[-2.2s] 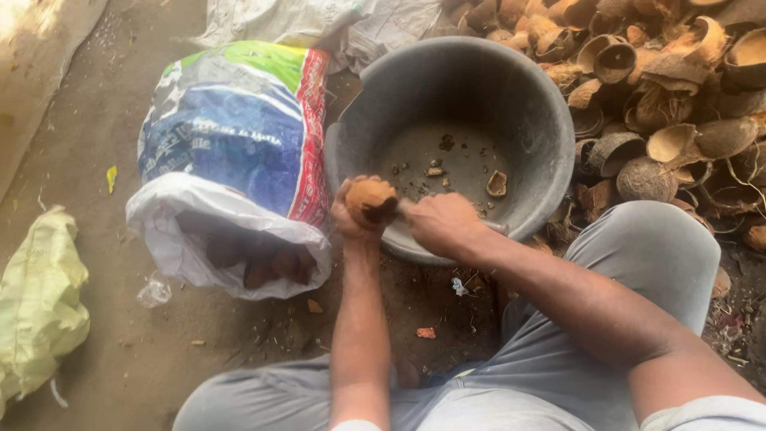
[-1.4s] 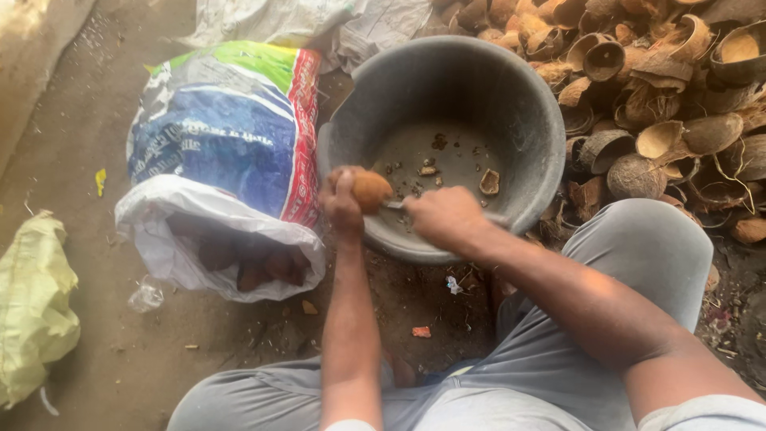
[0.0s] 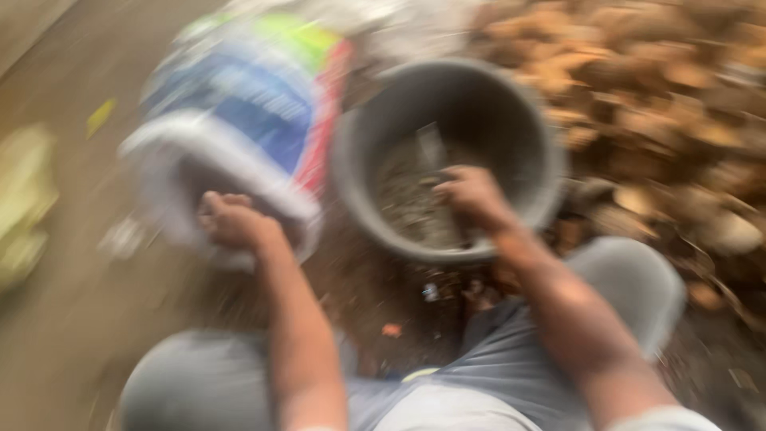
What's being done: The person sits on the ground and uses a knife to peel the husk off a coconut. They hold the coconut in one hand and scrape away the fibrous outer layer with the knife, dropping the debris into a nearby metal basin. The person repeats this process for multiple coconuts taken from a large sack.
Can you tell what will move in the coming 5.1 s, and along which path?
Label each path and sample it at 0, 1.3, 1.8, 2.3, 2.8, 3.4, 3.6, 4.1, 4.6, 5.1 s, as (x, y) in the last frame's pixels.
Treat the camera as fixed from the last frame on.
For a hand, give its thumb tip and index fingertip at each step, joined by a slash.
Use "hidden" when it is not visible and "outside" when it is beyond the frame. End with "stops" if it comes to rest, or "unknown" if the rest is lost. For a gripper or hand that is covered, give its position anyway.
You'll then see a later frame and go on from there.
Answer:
knife with dark handle: (444, 182) (407, 192) (421, 207) (432, 227) (433, 231) (444, 250) (441, 253) (427, 227) (426, 241) (427, 223)
coconut shell half with pointed husk tuft: hidden (373, 195) (373, 191) (356, 186) (363, 191) (378, 194) (377, 192) (359, 187) (373, 187) (371, 176)
left hand: (237, 186)/(240, 185) (390, 221)/(354, 204) (346, 174)/(365, 163) (331, 172)/(345, 154) (337, 174)/(366, 156) (365, 180)/(381, 174) (367, 178)/(377, 172) (339, 174)/(349, 164) (363, 175)/(363, 172) (352, 166)/(358, 153)
right hand: (439, 190)/(440, 179) (392, 195)/(390, 181) (403, 203)/(407, 191) (433, 221)/(410, 206) (433, 230)/(404, 211) (427, 244)/(410, 221) (422, 243)/(412, 217) (421, 223)/(408, 213) (411, 240)/(401, 213) (402, 220)/(393, 207)

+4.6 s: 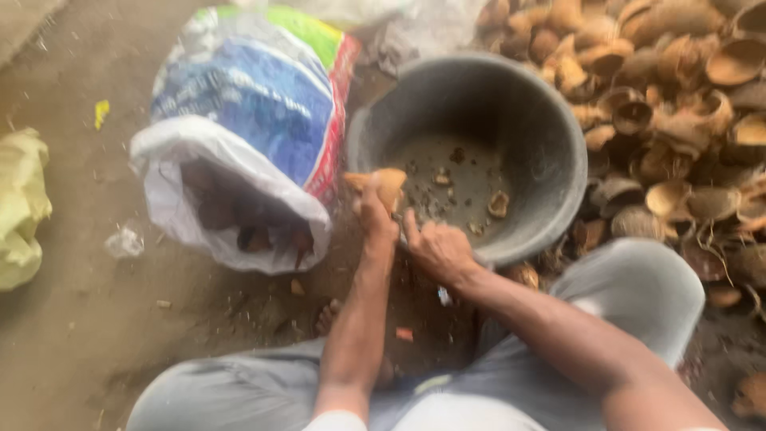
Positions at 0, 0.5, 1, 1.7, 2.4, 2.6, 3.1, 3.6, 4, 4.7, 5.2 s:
knife with dark handle: (437, 243) (439, 225) (434, 245) (430, 237) (438, 250) (442, 248) (445, 225) (436, 246) (440, 237) (439, 247) (445, 233)
coconut shell half with pointed husk tuft: (382, 188) (381, 176) (376, 193) (384, 183) (387, 191) (393, 192) (395, 178) (388, 197) (399, 190) (393, 190) (395, 182)
left hand: (372, 176)/(372, 172) (362, 167)/(368, 153) (356, 171)/(359, 170) (367, 166)/(370, 157) (374, 175)/(383, 165) (386, 175)/(388, 169) (374, 160)/(383, 167) (377, 171)/(381, 171) (381, 167)/(384, 179) (388, 170)/(378, 174) (385, 159)/(396, 152)
right hand: (421, 242)/(411, 215) (414, 223)/(403, 209) (419, 244)/(405, 215) (418, 234)/(410, 218) (428, 246)/(420, 235) (429, 245)/(423, 232) (423, 225)/(418, 208) (424, 243)/(422, 234) (421, 231)/(422, 222) (423, 239)/(421, 232) (416, 229)/(417, 216)

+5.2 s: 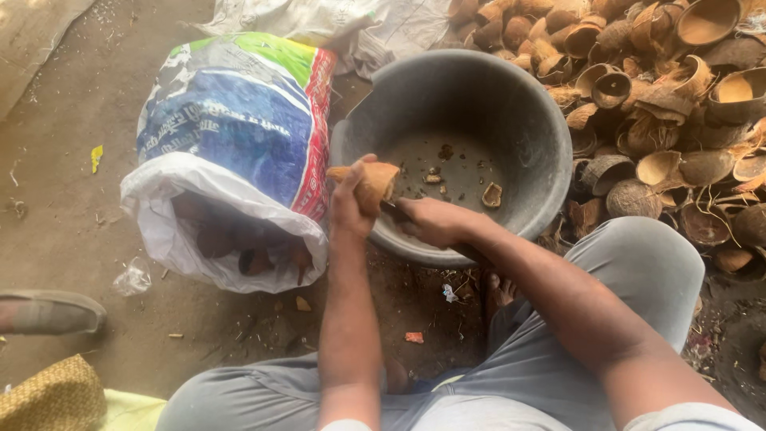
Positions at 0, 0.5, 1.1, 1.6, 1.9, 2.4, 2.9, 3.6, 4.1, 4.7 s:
knife with dark handle: (431, 227) (431, 236) (431, 221) (428, 245) (428, 242) (427, 237) (430, 232) (432, 219) (422, 225) (444, 202)
coconut shell half with pointed husk tuft: (373, 184) (377, 196) (360, 184) (363, 199) (374, 194) (379, 195) (374, 190) (363, 186) (351, 188) (366, 191)
left hand: (359, 163)/(372, 154) (364, 184)/(367, 188) (333, 172)/(349, 165) (351, 186)/(365, 177) (362, 177)/(369, 170) (358, 177)/(371, 183) (360, 172)/(370, 167) (329, 179)/(348, 165) (316, 184)/(339, 166) (340, 175)/(358, 169)
right hand: (400, 227)/(401, 215) (412, 233)/(410, 224) (409, 209)/(416, 208) (411, 239)/(413, 235) (413, 240)/(412, 234) (407, 226)/(411, 221) (414, 228)/(411, 221) (413, 205)/(419, 206) (409, 217)/(414, 216) (429, 195)/(408, 176)

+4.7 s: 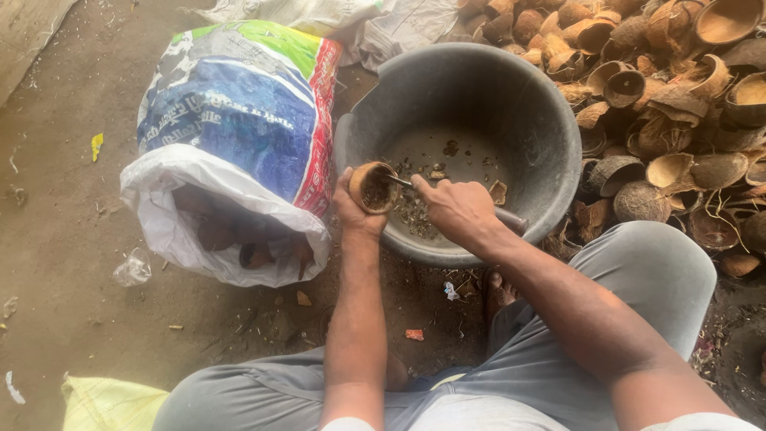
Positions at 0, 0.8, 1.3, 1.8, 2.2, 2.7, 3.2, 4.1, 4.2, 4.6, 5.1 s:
knife with dark handle: (452, 200) (456, 205) (458, 212) (451, 206) (449, 218) (451, 222) (461, 208) (462, 199) (456, 212) (454, 204) (455, 215)
coconut shell half with pointed husk tuft: (372, 187) (384, 192) (393, 199) (385, 185) (394, 195) (384, 190) (388, 188) (376, 181) (382, 179) (383, 174) (363, 191)
left hand: (347, 170)/(365, 164) (364, 166)/(384, 166) (389, 178)/(402, 180) (359, 166)/(382, 160) (374, 171)/(391, 170) (374, 172)/(384, 169) (374, 166)/(385, 168) (360, 171)/(361, 161) (369, 176)/(363, 165) (378, 167)/(366, 158) (339, 184)/(345, 166)
right hand: (438, 193)/(417, 173) (434, 199)/(430, 189) (440, 205)/(431, 200) (443, 205)/(440, 203) (432, 209)/(429, 205) (436, 210)/(436, 206) (442, 203)/(432, 180) (447, 198)/(445, 189) (435, 203)/(432, 200) (436, 198)/(430, 191) (438, 211)/(444, 205)

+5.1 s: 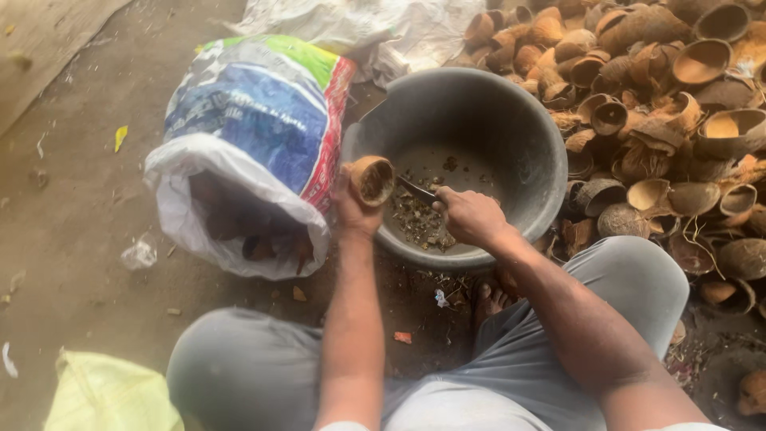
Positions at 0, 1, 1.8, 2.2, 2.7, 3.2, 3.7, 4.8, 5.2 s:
knife with dark handle: (452, 207) (456, 224) (449, 233) (452, 229) (444, 231) (452, 218) (444, 228) (449, 222) (443, 224)
coconut shell half with pointed husk tuft: (371, 181) (400, 182) (400, 186) (406, 186) (398, 187) stops
left hand: (351, 171)/(356, 158) (394, 171)/(397, 161) (418, 191)/(410, 181) (394, 175)/(399, 166) (384, 184)/(391, 169) (377, 172)/(388, 158) (372, 177)/(390, 166) (370, 170)/(391, 158) (378, 178)/(390, 165)
right hand: (438, 202)/(443, 199) (451, 222)/(428, 189) (426, 223)/(414, 202) (440, 219)/(420, 188) (417, 229)/(412, 213) (444, 214)/(419, 179) (418, 226)/(408, 203) (438, 213)/(414, 186) (424, 222)/(410, 197)

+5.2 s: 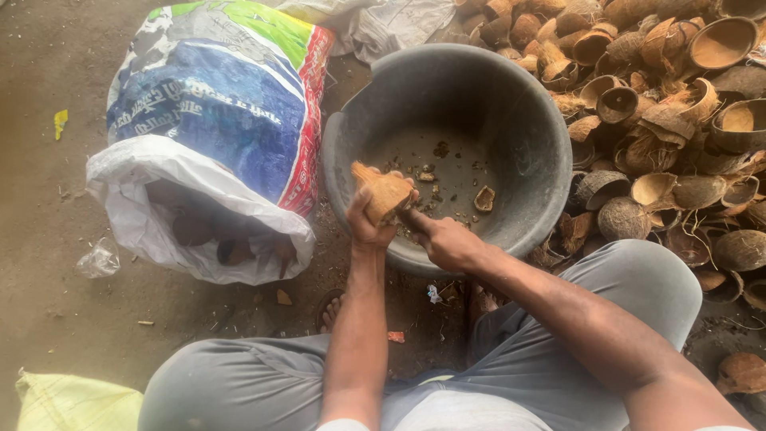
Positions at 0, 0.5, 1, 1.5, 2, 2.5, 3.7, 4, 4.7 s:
knife with dark handle: (438, 235) (435, 234) (439, 236) (437, 237) (438, 226) (442, 225) (443, 220) (444, 225) (441, 219)
left hand: (365, 189)/(379, 171) (348, 184)/(361, 163) (365, 185)/(370, 162) (368, 185)/(388, 170) (348, 184)/(366, 166) (363, 177)/(379, 164) (351, 170)/(370, 161) (375, 172)/(379, 169) (368, 169)/(384, 168)
right hand: (417, 233)/(401, 203) (414, 223)/(404, 199) (414, 227)/(401, 204) (415, 237)/(401, 214) (412, 226)/(404, 208) (433, 216)/(419, 179) (429, 209)/(412, 194) (430, 212)/(420, 198) (424, 215)/(413, 196)

